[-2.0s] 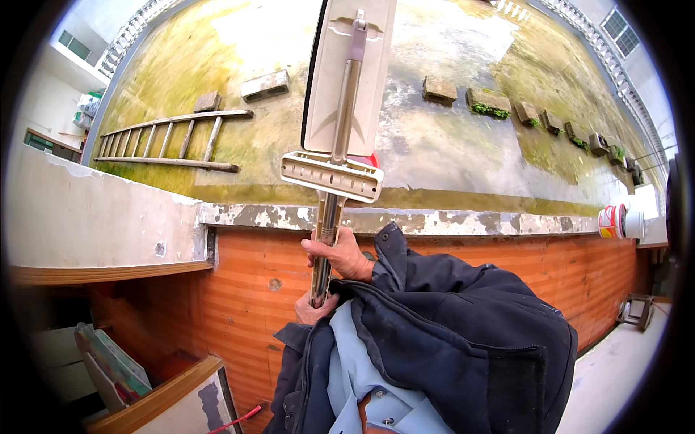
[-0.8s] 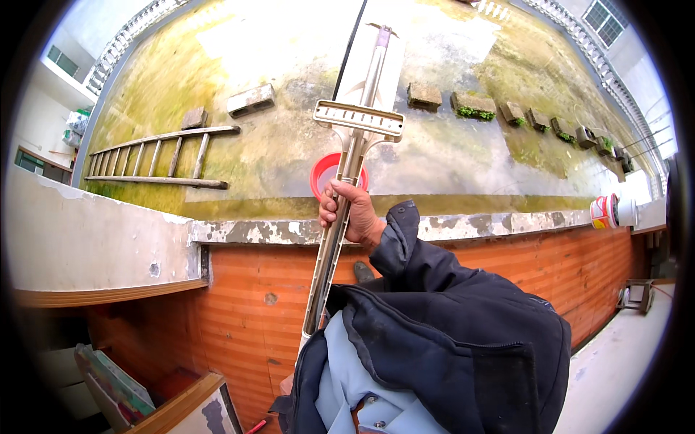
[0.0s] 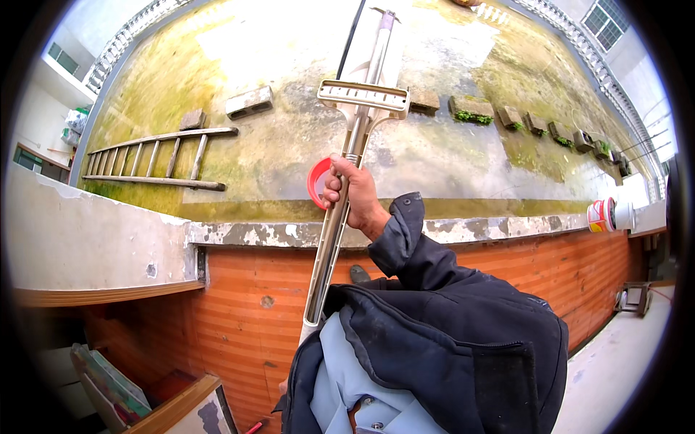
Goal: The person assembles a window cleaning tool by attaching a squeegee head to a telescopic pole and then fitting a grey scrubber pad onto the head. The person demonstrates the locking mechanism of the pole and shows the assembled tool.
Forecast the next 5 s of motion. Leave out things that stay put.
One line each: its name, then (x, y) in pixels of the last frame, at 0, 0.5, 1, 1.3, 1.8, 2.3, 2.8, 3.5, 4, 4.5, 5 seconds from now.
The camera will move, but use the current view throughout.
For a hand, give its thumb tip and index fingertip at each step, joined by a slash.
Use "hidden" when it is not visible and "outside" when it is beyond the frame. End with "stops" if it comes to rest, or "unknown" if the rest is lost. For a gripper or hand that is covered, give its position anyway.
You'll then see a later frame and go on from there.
beige flat mop with metal pole and wringer: (364, 103) (363, 101) (360, 98) (359, 99) (352, 108) (343, 111) (346, 106) (340, 114) (319, 162) (296, 184) (294, 202)
left hand: (303, 366)/(295, 363) (304, 368)/(296, 365) (304, 365)/(296, 361) (303, 365)/(296, 361) (302, 361)/(296, 357) (300, 353)/(293, 348) (302, 348)/(297, 344) (303, 348)/(298, 343) (306, 347)/(301, 342) (301, 335)/(293, 327) (318, 310)/(309, 298)
right hand: (335, 156)/(339, 172) (341, 154)/(336, 173) (360, 149)/(335, 166) (333, 154)/(336, 165) (343, 154)/(324, 174) (317, 164)/(321, 186) (320, 161)/(321, 174) (308, 176)/(310, 180) (283, 246)/(291, 244) (277, 276)/(283, 270) (277, 287)/(284, 280)

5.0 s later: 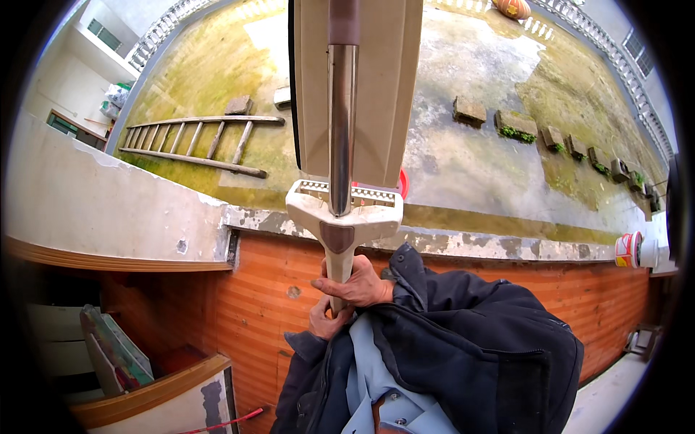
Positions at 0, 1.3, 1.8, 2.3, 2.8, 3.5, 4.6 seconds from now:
beige flat mop with metal pole and wringer: (342, 201) (304, 218) (325, 228) (347, 229) (357, 230) (362, 237) (356, 240)
left hand: (349, 308)/(342, 296) (340, 305)/(334, 300) (347, 307)/(343, 316) (345, 310)/(337, 310) (335, 312)/(326, 313) (352, 316)/(336, 307) (350, 315)/(336, 309)
right hand: (317, 283)/(325, 277) (306, 310)/(305, 281) (418, 114)/(384, 102) (419, 42)/(374, 50) (411, 56)/(408, 41) (408, 55)/(393, 38) (391, 64)/(379, 45)

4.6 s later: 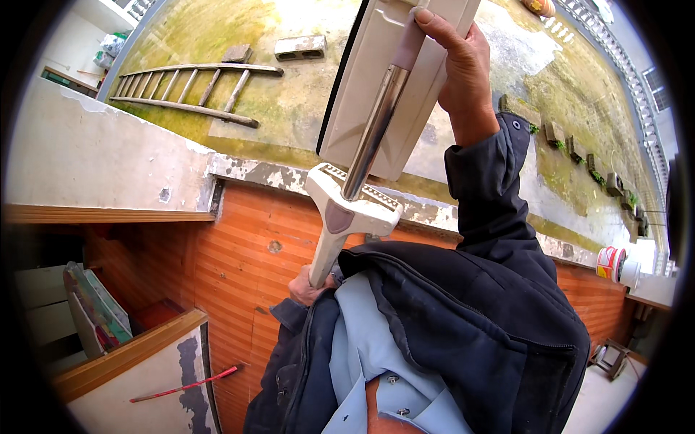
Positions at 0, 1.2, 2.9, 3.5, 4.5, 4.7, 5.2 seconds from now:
left hand: (333, 275)/(319, 267) (331, 273)/(314, 267) (330, 272)/(316, 257) (330, 280)/(333, 274) (325, 277)/(332, 275) (324, 274)/(328, 270) (322, 273)/(326, 273)
right hand: (424, 8)/outside (436, 22)/(437, 7) (429, 27)/(428, 13) (429, 29)/(422, 13) (432, 31)/(411, 13) (430, 31)/(411, 13) (418, 35)/(406, 16)

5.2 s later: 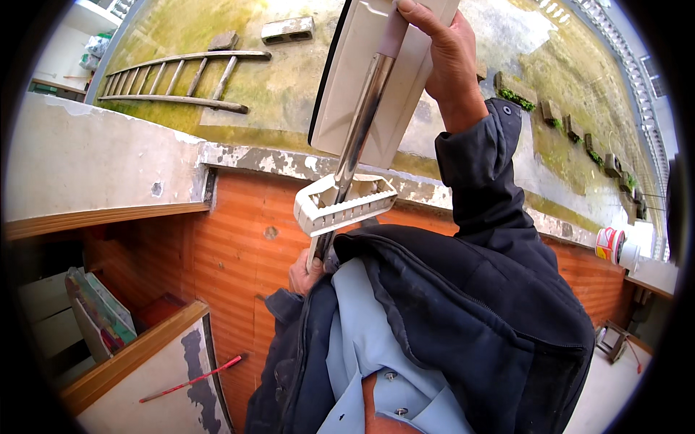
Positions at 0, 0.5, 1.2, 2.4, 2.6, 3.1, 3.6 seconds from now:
beige flat mop with metal pole and wringer: (343, 187) (340, 185) (342, 187) (346, 173) (346, 172) (345, 182) (338, 185)
left hand: (317, 259)/(321, 257) (316, 255)/(325, 263) (311, 261)/(320, 255) (322, 255)/(313, 247) (325, 256)/(313, 246) (332, 265)/(328, 256) (330, 258)/(313, 256)
right hand: (406, 2)/outside (392, 7)/outside (396, 13)/(398, 1) (401, 15)/(403, 5) (400, 16)/(402, 7) (395, 9)/outside (391, 15)/(393, 2)

